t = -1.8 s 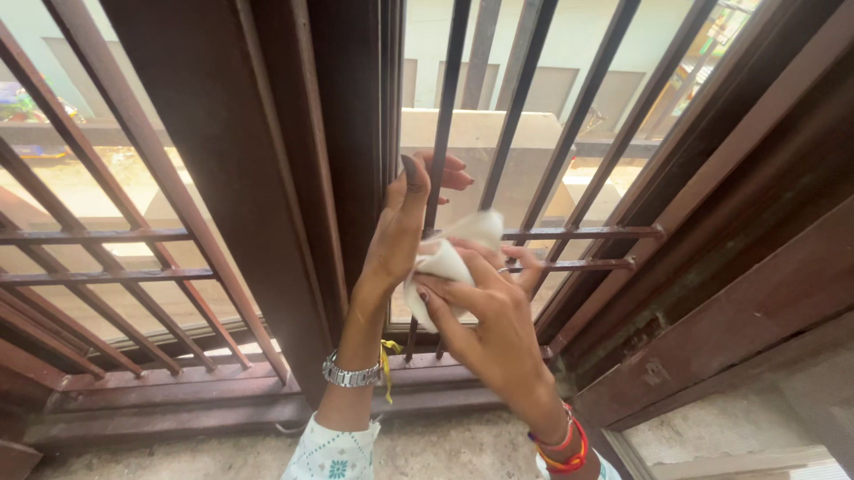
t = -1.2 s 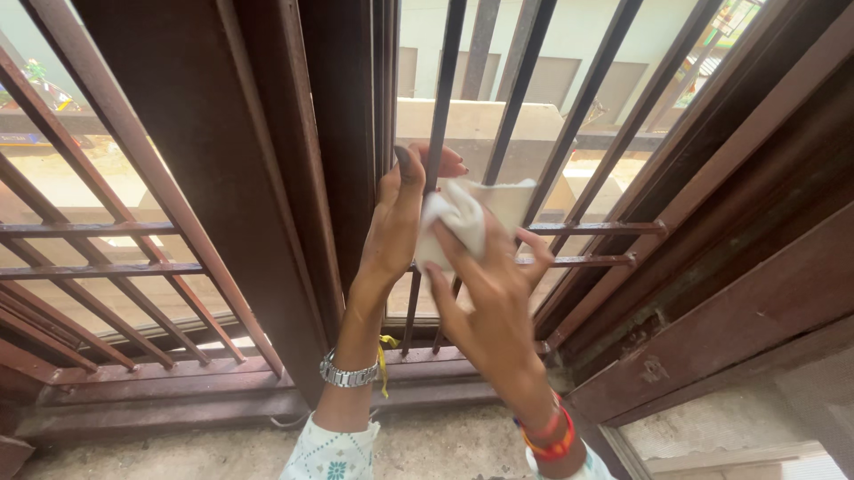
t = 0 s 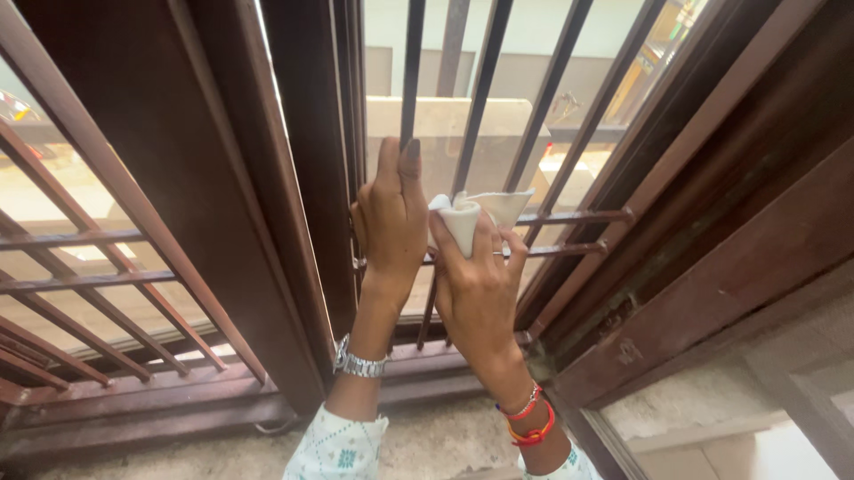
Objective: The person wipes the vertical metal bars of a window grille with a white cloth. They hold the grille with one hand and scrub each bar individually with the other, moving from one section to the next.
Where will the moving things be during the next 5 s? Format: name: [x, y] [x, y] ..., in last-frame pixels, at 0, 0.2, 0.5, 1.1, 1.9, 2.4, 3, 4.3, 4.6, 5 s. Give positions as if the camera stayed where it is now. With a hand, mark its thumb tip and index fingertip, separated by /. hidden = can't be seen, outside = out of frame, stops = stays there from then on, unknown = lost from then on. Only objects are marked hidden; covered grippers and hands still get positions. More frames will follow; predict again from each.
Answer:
white cloth: [470, 217] [489, 236] [509, 214] [532, 247] [624, 203] [601, 201] hidden [567, 158] [603, 168] [547, 27]
left hand: [409, 146]/[411, 155] [406, 150]/[408, 159] [411, 153]/[409, 159] [411, 157]/[411, 177] [405, 156]/[405, 170] [405, 157]/[404, 165] [409, 155]/[406, 168] [406, 155]/[405, 165] [403, 153]/[402, 162] [404, 157]/[403, 171]
right hand: [442, 254]/[435, 213] [470, 265]/[467, 225] [462, 232]/[472, 202] [512, 279]/[509, 246] [579, 221]/[579, 198] [558, 210]/[560, 197] outside [540, 168]/[541, 150] [559, 185]/[566, 155] [469, 76]/[503, 37]

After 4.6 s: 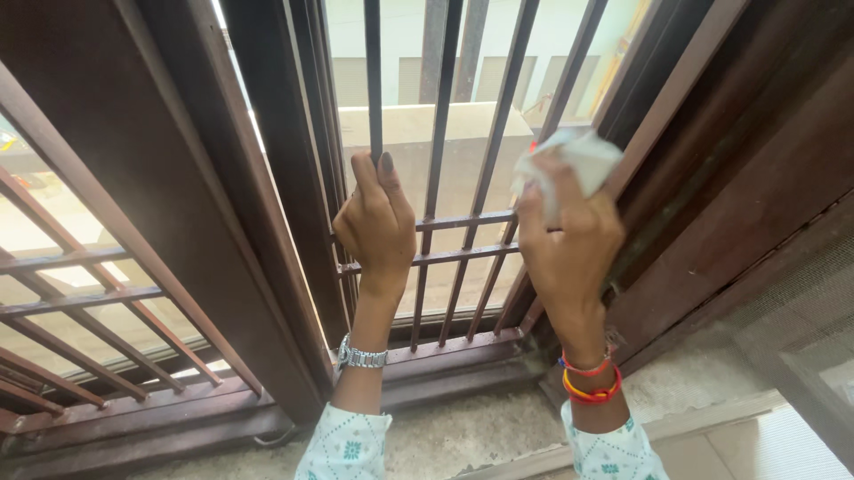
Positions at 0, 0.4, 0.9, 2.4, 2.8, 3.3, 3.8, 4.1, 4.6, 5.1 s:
white cloth: [571, 163] [509, 33] [477, 199] [403, 206] [437, 64] [501, 158] [480, 174] [611, 78] [531, 163] [661, 33]
left hand: [383, 158]/[383, 167] [384, 162]/[385, 176] [384, 163]/[381, 174] [331, 201]/[367, 141] [369, 180]/[390, 160] [387, 180]/[391, 158] [392, 176]/[385, 156] stops
right hand: [532, 181]/[536, 153] [439, 82]/[470, 44] [439, 242]/[458, 191] [387, 222]/[385, 204] [393, 125]/[410, 68] [452, 226]/[478, 165] [436, 221]/[461, 167] [544, 138]/[550, 106] [489, 202]/[506, 161] [579, 77]/[628, 7]

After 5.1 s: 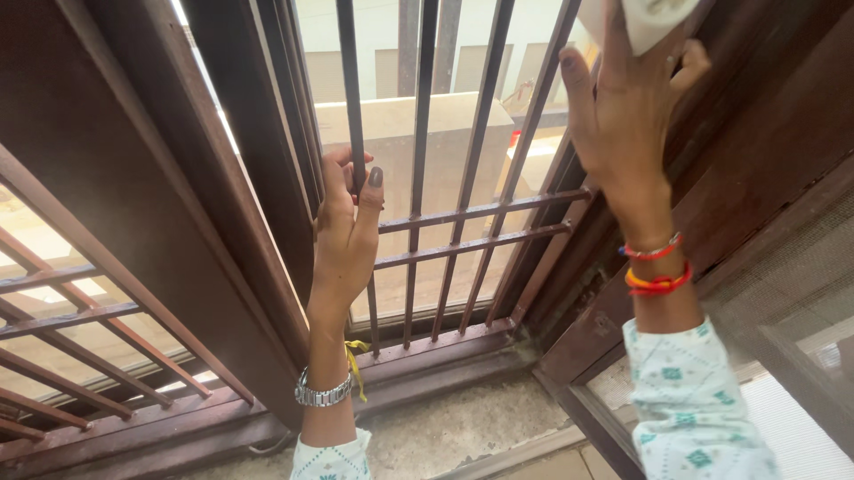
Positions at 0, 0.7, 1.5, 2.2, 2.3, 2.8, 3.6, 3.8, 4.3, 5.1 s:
white cloth: [640, 19] [617, 168] [486, 242] [433, 224] [394, 270] [389, 263] [524, 217] [418, 262] [486, 20] [417, 39]
left hand: [376, 175]/[366, 160] [372, 174]/[364, 158] [379, 175]/[361, 158] [341, 182]/[375, 157] [339, 182]/[376, 157] [321, 188]/[376, 155] [341, 181]/[376, 163] [348, 180]/[380, 163] [343, 191]/[379, 164] [328, 207]/[355, 142]
right hand: [560, 67]/outside [570, 213]/[585, 176] [453, 338]/[466, 242] [382, 298]/[404, 220] [374, 357]/[376, 271] [358, 343]/[370, 258] [475, 262]/[500, 206] [403, 318]/[409, 255] [396, 94]/[436, 8] [361, 128]/[372, 63]

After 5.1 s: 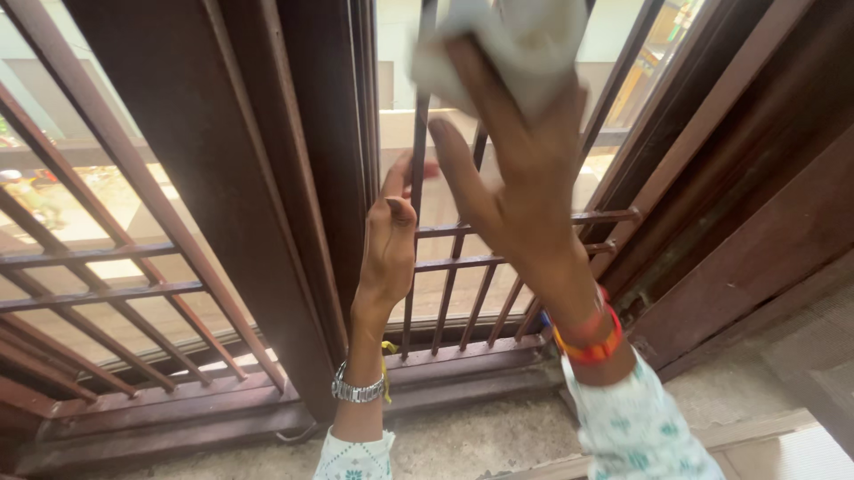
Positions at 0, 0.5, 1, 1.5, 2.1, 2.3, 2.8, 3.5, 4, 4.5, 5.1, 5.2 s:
white cloth: [504, 51] [419, 155] [427, 205] [442, 269] [485, 80] [479, 104] [475, 147] [476, 246] [567, 35] [518, 191] [526, 226] [524, 221]
left hand: [395, 205]/[419, 145] [382, 198]/[405, 193] [381, 200]/[414, 146] [426, 187]/[419, 150] [417, 212]/[411, 155] [426, 210]/[408, 154] [437, 206]/[410, 156] [432, 206]/[418, 152] [437, 210]/[417, 157] [454, 211]/[416, 159] stops
right hand: [437, 132]/[458, 71] [381, 189]/[389, 146] [403, 235]/[402, 207] [426, 288]/[427, 278] [438, 109]/[451, 87] [440, 138]/[450, 118] [439, 173]/[446, 154] [447, 275]/[458, 238] [514, 73]/[523, 59] [489, 205]/[492, 197] [492, 238]/[500, 213] [485, 243]/[496, 215]

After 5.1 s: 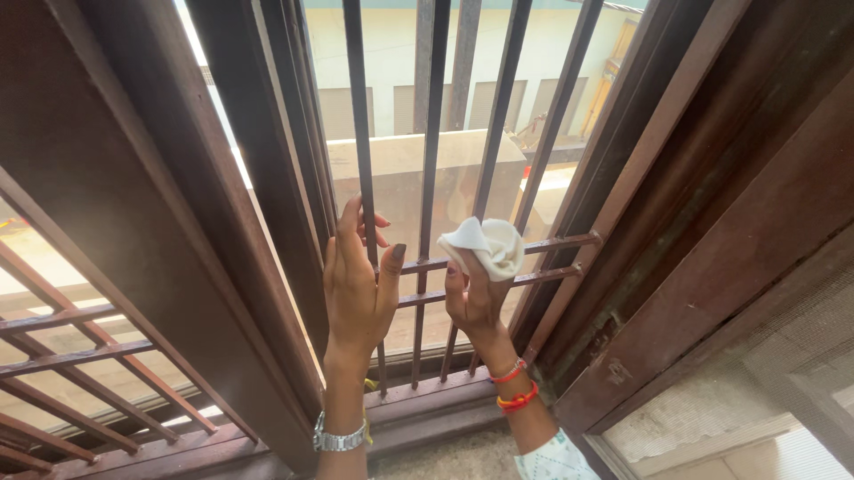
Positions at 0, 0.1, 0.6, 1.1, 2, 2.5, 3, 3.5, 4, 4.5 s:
white cloth: [484, 248] [483, 243] [563, 62] [553, 109] [543, 247] [635, 65] [619, 87] [563, 214] [575, 225] [576, 233]
left hand: [404, 242]/[362, 195] [403, 241]/[362, 195] [391, 229]/[359, 196] [392, 231]/[358, 199] [389, 222]/[357, 191] stops
right hand: [452, 262]/[458, 237] [447, 267]/[454, 240] [514, 97]/[525, 73] [513, 132]/[515, 122] [517, 264]/[520, 236] [589, 85]/[588, 66] [582, 103]/[573, 103] [539, 222]/[537, 216] [543, 246]/[542, 223] [546, 252]/[547, 222]

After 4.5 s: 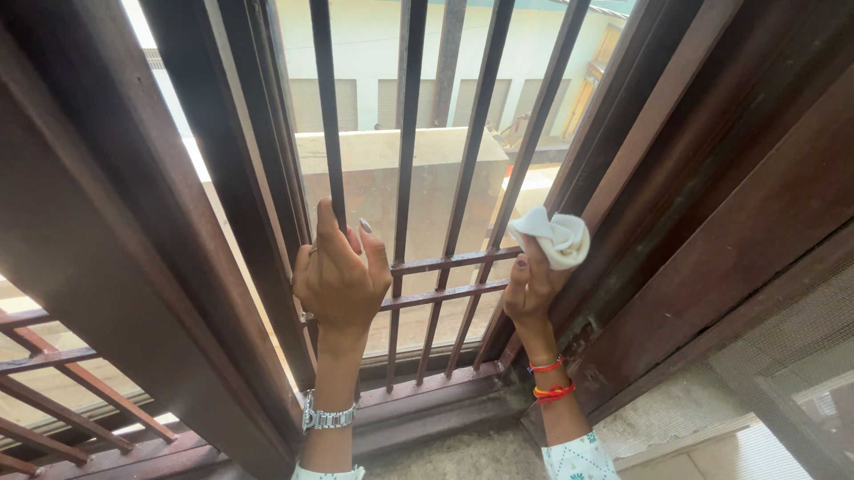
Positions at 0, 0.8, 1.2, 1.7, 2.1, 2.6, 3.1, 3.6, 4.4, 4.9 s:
white cloth: [552, 239] [558, 236] [565, 240] [535, 265] [354, 306] [616, 229] [537, 134] [499, 225] stops
left hand: [357, 226]/[322, 196] [369, 229]/[323, 193] [386, 228]/[354, 192] [374, 202]/[391, 204] [361, 205]/[386, 207] [364, 199]/[379, 216] [370, 215]/[350, 214] [371, 222]/[350, 212] [371, 224]/[351, 212] [370, 231]/[349, 219]
right hand: [523, 258]/[524, 227] [534, 254]/[531, 230] [537, 254]/[536, 231] [497, 281]/[500, 255] [344, 323]/[344, 302] [576, 266]/[602, 215] [505, 162]/[526, 127] [481, 239]/[486, 221] stops

